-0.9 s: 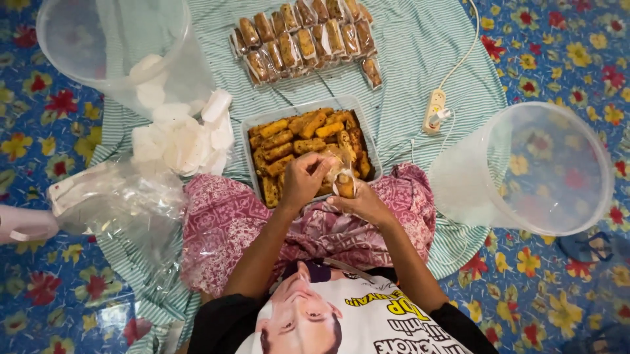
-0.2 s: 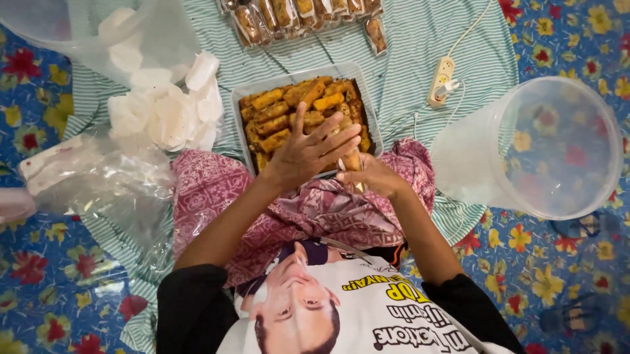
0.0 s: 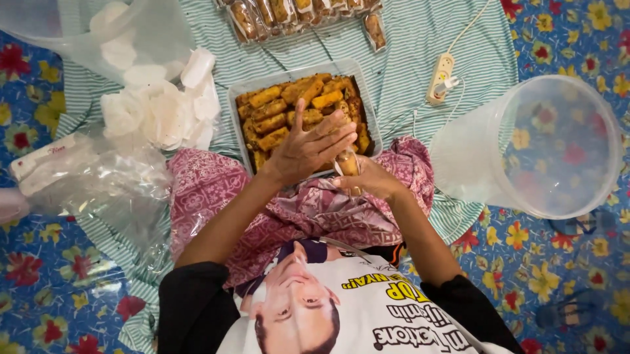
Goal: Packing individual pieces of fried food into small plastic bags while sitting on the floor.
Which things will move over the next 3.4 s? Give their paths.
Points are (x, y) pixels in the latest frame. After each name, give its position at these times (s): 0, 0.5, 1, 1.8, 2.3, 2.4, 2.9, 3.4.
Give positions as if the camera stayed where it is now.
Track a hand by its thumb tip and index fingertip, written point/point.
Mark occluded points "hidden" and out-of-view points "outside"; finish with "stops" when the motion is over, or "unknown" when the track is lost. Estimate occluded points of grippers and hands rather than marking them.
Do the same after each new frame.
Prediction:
fried food piece in a small clear plastic bag: (348, 167) (342, 162) (347, 170) (332, 174) (327, 172) (327, 171) (383, 101) (377, 60)
left hand: (342, 148)/(355, 135) (331, 149)/(341, 135) (336, 164)/(341, 155) (330, 167)/(322, 161) (326, 166)/(314, 162) (322, 164)/(308, 159) (262, 159)/(257, 155) (263, 154)/(260, 153)
right hand: (337, 184)/(339, 169) (322, 184)/(334, 151) (373, 142)/(344, 138) (339, 167)/(337, 158) (333, 165)/(331, 159) (334, 163)/(331, 157) (391, 95)/(392, 92) (379, 51)/(381, 50)

